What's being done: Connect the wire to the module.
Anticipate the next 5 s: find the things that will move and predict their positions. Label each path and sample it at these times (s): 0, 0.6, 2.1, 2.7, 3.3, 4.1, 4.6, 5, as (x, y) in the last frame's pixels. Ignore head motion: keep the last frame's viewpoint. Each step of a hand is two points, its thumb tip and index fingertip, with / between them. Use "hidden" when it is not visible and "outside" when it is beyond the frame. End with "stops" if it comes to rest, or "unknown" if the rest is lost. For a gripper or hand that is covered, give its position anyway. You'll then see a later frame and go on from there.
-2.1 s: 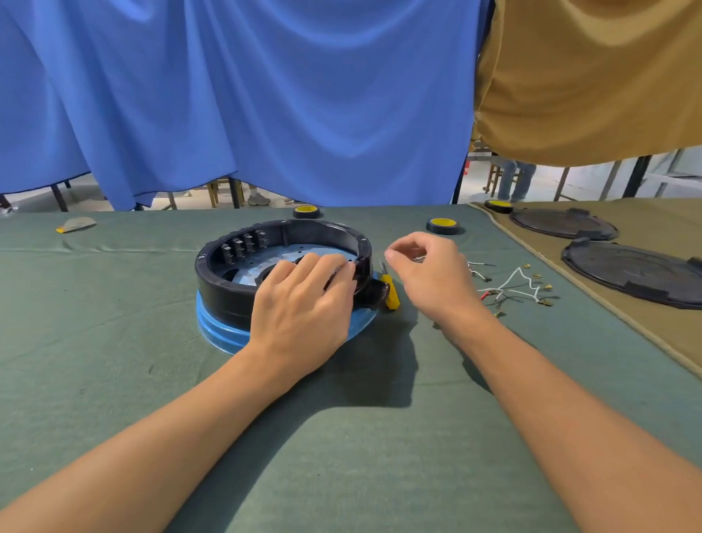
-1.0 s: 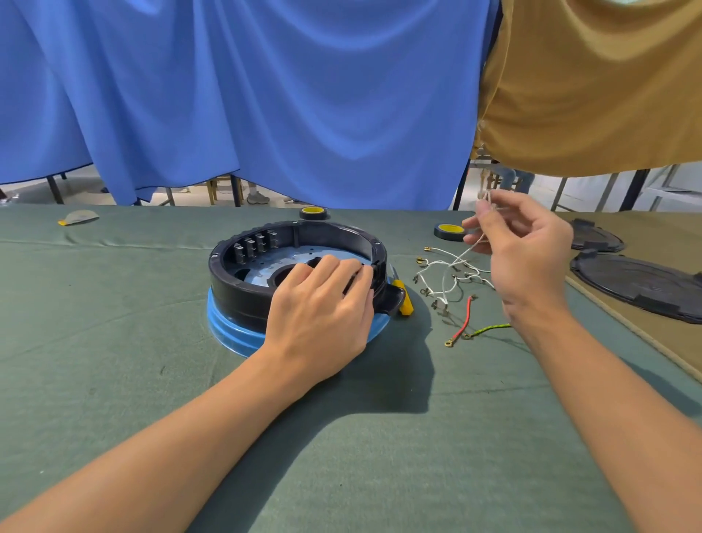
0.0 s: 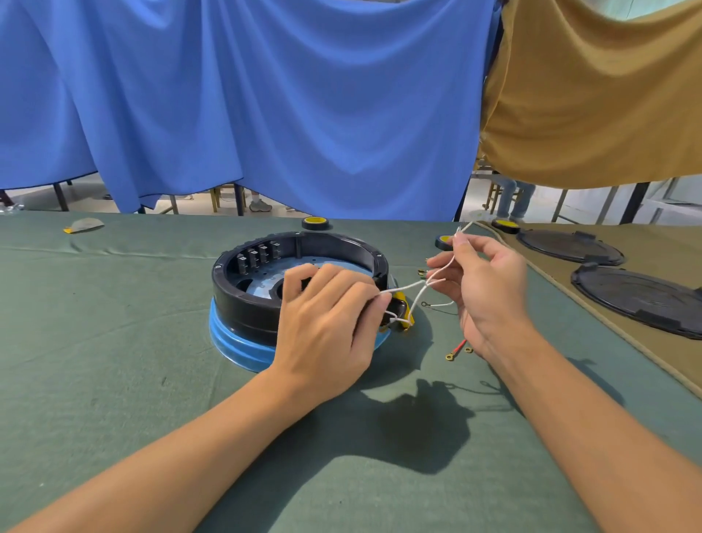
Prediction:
round black and blue appliance housing: (301, 299) (301, 299) (301, 299) (301, 299) (301, 299) (301, 299) (312, 325) (335, 357)
white branched wire with brass terminals: (422, 284) (409, 289) (365, 257) (354, 269) (338, 224) (287, 262) (296, 312) (311, 347)
left hand: (375, 281)/(367, 300) (382, 291)/(374, 290) (348, 254)/(348, 273) (336, 231)/(343, 256) (317, 230)/(327, 247) (254, 230)/(252, 221) (240, 247)/(250, 242) (279, 260)/(288, 255)
right hand: (456, 234)/(445, 241) (434, 240)/(433, 247) (388, 236)/(377, 260) (373, 264)/(397, 260) (351, 235)/(346, 209) (312, 250)/(311, 263) (310, 284)/(289, 294) (321, 310)/(293, 315)

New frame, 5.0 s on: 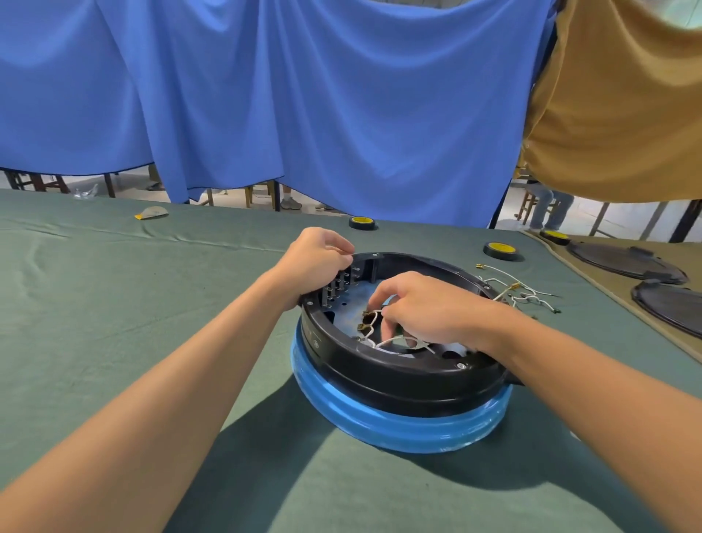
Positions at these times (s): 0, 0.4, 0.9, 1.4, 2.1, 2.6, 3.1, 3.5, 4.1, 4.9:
round black and blue appliance housing: (403, 351) (413, 366) (415, 370) stops
white branched wire with brass terminals: (394, 337) (396, 308) (388, 321) (377, 321) (373, 325) (378, 325) (366, 325) (371, 317) (373, 328) (376, 329)
left hand: (348, 255)/(354, 251) (345, 265)/(356, 259) stops
right hand: (390, 305)/(362, 308) (388, 288)/(371, 296) (375, 296)/(367, 303) (373, 297)/(361, 302) (367, 295)/(362, 303) (368, 293)/(360, 303) (368, 295)/(358, 308) (366, 284)/(362, 288) (365, 302)/(355, 307) (351, 309)/(349, 306)

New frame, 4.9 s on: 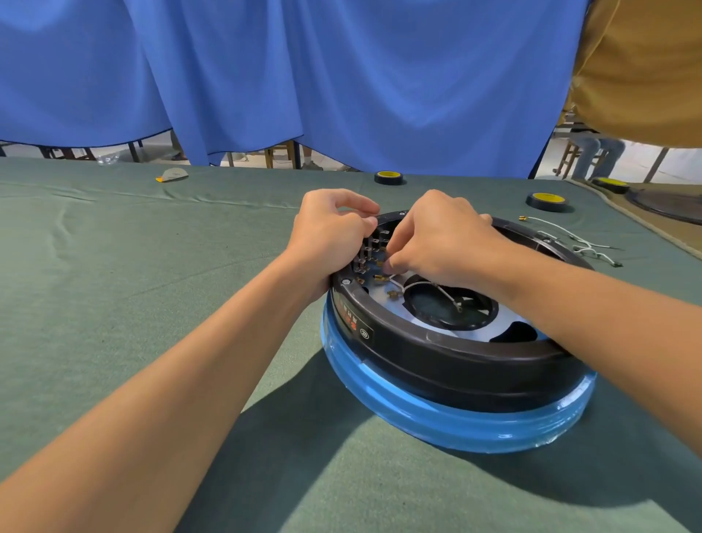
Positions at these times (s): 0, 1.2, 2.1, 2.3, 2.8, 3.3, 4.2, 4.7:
white branched wire with brass terminals: (410, 285) (410, 281) (396, 283) (396, 281) (402, 279) (404, 281) (405, 255) (388, 280)
right hand: (382, 264)/(380, 260) (385, 248)/(375, 248) (380, 266)/(378, 273) (387, 263)/(377, 268) (378, 267)/(368, 268) (376, 263)/(367, 270) (365, 265)/(364, 273) (361, 281)/(363, 287)

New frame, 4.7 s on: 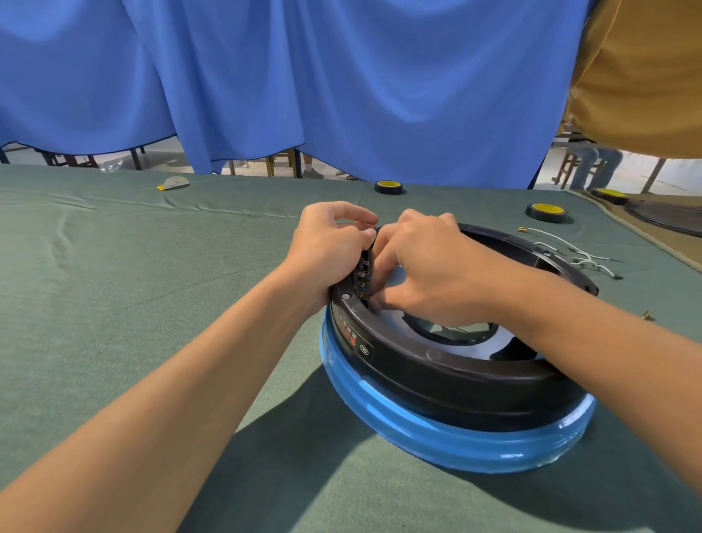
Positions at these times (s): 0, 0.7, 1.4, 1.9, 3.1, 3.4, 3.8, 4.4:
round black and blue appliance housing: (460, 347) (459, 347) (458, 346) (461, 347) (458, 345) (456, 345) (454, 342) (447, 317)
white branched wire with brass terminals: (388, 293) (388, 292) (394, 277) (399, 266) (420, 284) (405, 284) (436, 278) (436, 278)
left hand: (369, 237)/(379, 225) (370, 235)/(380, 224) (368, 236)/(381, 227) (370, 235)/(381, 225) (370, 235)/(382, 225) (368, 234)/(382, 225) (363, 234)/(382, 224) (350, 223)/(371, 216)
right hand: (361, 294)/(363, 300) (360, 292)/(361, 295) (357, 292)/(361, 299) (363, 295)/(356, 296) (399, 266)/(402, 266) (397, 263)/(402, 265) (481, 211)/(472, 226) (529, 249)/(508, 232)

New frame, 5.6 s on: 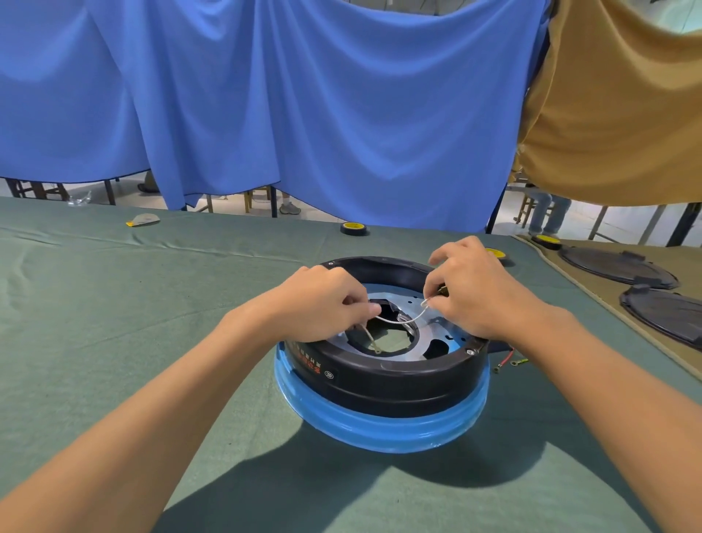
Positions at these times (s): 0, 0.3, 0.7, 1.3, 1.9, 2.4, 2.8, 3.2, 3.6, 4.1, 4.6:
round black and blue appliance housing: (383, 352) (383, 352) (388, 353) (372, 328) (364, 325) stops
white branched wire with brass terminals: (389, 321) (394, 333) (325, 332) stops
white branched wire with brass terminals: (505, 305) (505, 305) (505, 305) (505, 305) (495, 296) (485, 261) (442, 282) (431, 251) (360, 236) (368, 237) (356, 214)
left hand: (381, 304)/(356, 328) (383, 314)/(365, 324) (482, 301)/(445, 305) (462, 319)/(459, 275) (452, 322)/(462, 272) (462, 274)/(436, 236) (433, 240)/(428, 245) (420, 211)/(420, 222) (366, 201)/(368, 216) (323, 205)/(327, 224) (302, 250)/(310, 246)
right hand: (428, 290)/(421, 301) (423, 322)/(420, 328) (478, 275)/(470, 282) (484, 325)/(476, 295) (514, 307)/(498, 298) (505, 292)/(505, 286) (489, 295)/(485, 276) (473, 230)/(468, 211) (359, 225)/(353, 241) (373, 244)/(362, 241) (354, 223)/(350, 181)

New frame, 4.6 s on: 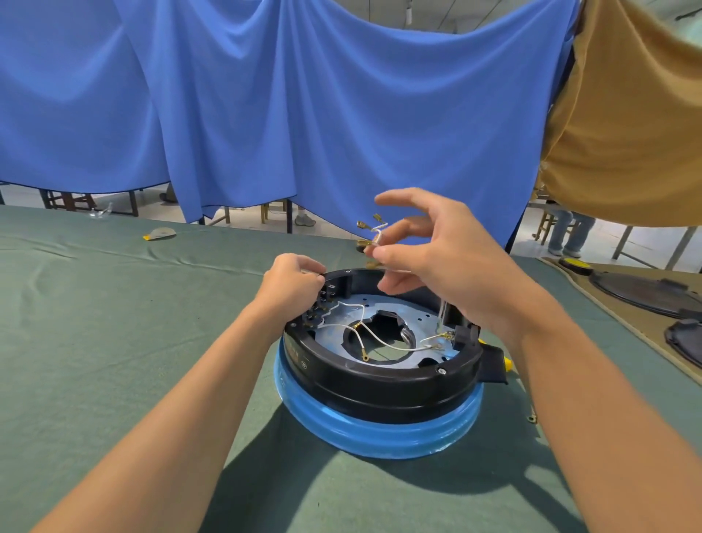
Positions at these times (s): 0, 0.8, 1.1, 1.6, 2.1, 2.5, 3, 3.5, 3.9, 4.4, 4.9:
round black and blue appliance housing: (380, 360) (399, 395) (399, 396) (399, 396) (398, 399) (393, 402) stops
white branched wire with brass terminals: (380, 244) (382, 355) (368, 354) (364, 358) (376, 344) stops
left hand: (317, 274)/(326, 269) (321, 292)/(330, 290) (317, 297)/(319, 314) (313, 303)/(317, 317) (312, 307)/(328, 310) (313, 305)/(327, 318) (311, 302)/(322, 330) (312, 303)/(326, 320) (310, 305)/(326, 318) (311, 305)/(322, 317) (314, 307)/(327, 321)
right hand: (376, 252)/(372, 206) (367, 352)/(349, 314) (349, 349)/(344, 326) (323, 347)/(324, 332) (360, 317)/(357, 317) (355, 311)/(352, 310) (357, 308)/(357, 305) (348, 310)/(351, 303) (356, 304)/(357, 301) (354, 308)/(344, 307) (347, 309)/(346, 310)

